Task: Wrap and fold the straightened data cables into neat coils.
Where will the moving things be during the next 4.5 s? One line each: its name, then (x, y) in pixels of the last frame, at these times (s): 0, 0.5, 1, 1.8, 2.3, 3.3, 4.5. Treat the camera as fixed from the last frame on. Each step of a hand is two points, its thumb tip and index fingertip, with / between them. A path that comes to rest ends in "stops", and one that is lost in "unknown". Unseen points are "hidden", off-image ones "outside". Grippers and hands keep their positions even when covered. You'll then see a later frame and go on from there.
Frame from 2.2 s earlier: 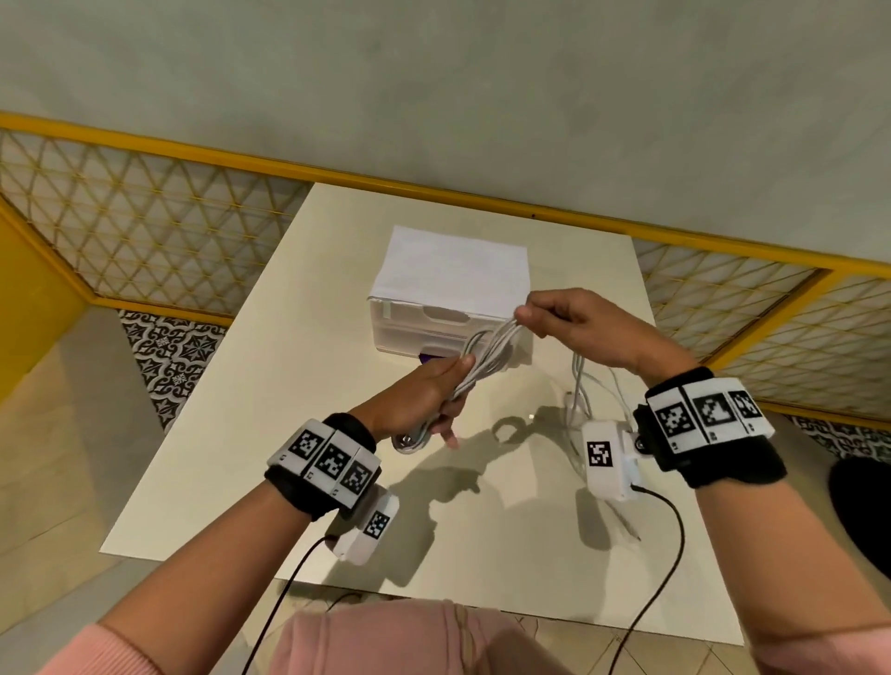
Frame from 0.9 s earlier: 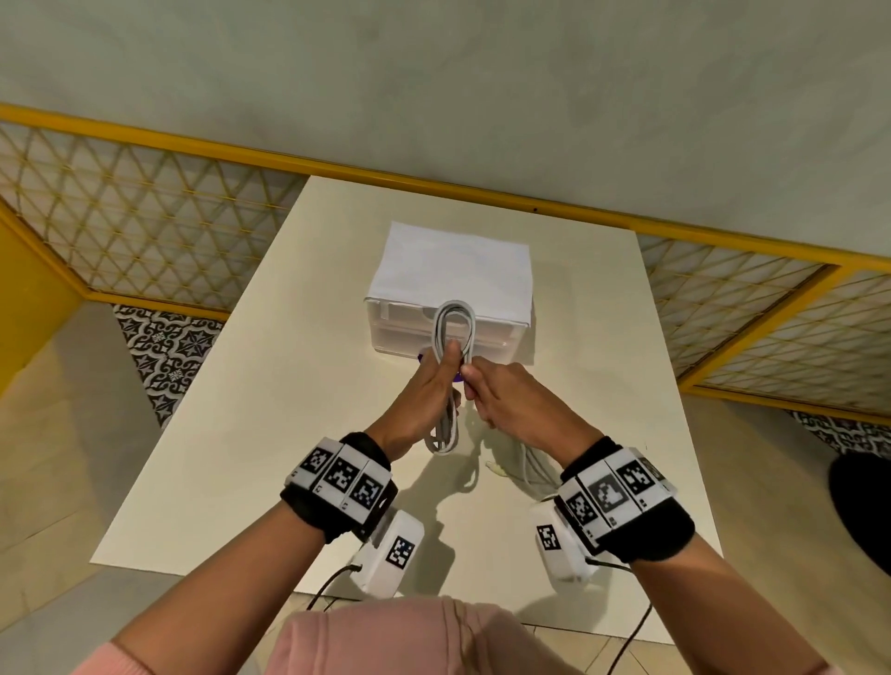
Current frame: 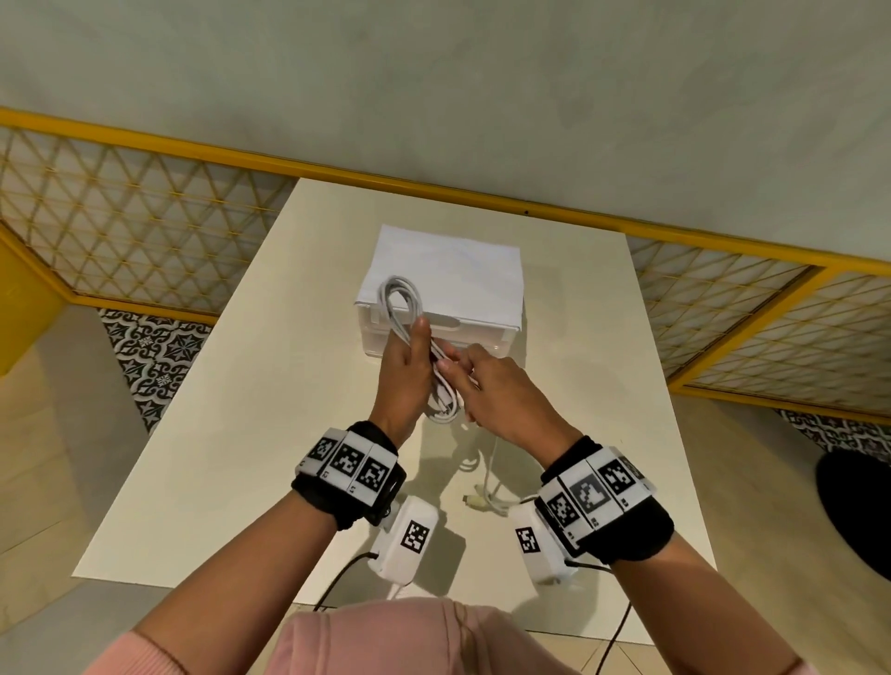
white data cable bundle: (420, 348) (397, 340) (396, 350) (374, 364) (449, 388) (457, 418) (457, 406)
left hand: (422, 316)/(448, 351) (395, 302)/(402, 312) (403, 292)/(400, 325) (375, 306)/(378, 334) (467, 355)/(488, 381) (491, 387)/(472, 435) (490, 397)/(483, 377)
right hand: (437, 362)/(450, 380) (411, 412)/(416, 420) (447, 443)/(475, 477) (485, 418)/(508, 440) (467, 371)/(484, 391) (464, 358)/(485, 371) (532, 309)/(457, 329)

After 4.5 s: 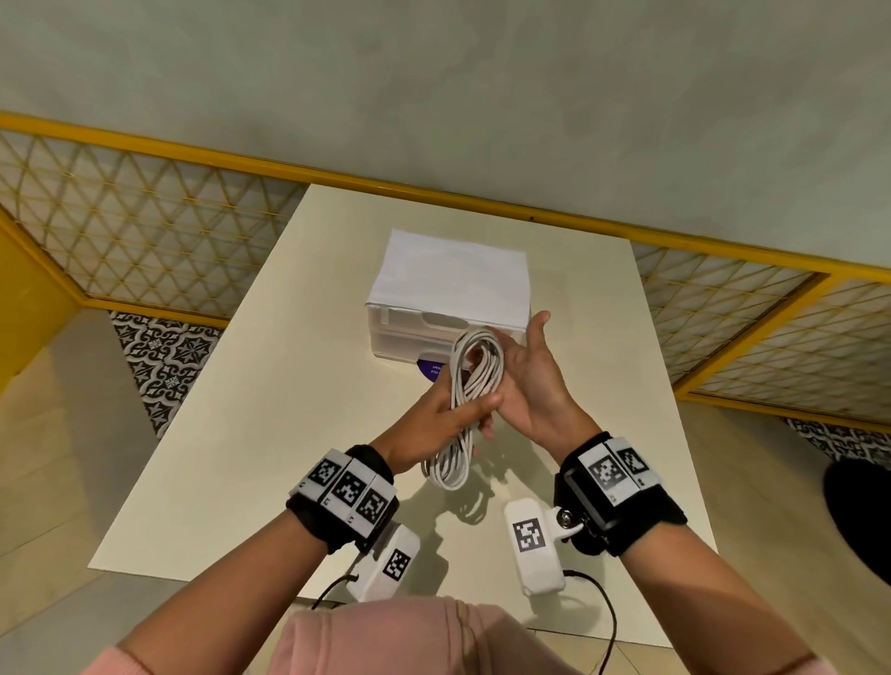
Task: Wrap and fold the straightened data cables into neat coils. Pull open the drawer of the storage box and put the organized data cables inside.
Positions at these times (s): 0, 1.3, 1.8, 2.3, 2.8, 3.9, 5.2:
white data cable bundle: (466, 404) (460, 388) (455, 392) (447, 402) (433, 404) (470, 410) (479, 368)
clear plastic drawer: (436, 351) (436, 351) (436, 351) (436, 351) (436, 351) (436, 351) (434, 374)
left hand: (499, 394)/(492, 376) (479, 371)/(499, 383) (481, 383)/(486, 379) (446, 312)/(436, 339) (415, 311)/(407, 353) (425, 335)/(453, 350) (428, 384)/(444, 395)
right hand: (541, 309)/(466, 329) (441, 427)/(433, 402) (442, 404)/(431, 400) (423, 424)/(433, 437) (419, 422)/(435, 423) (459, 417)/(465, 424) (470, 375)/(472, 372)

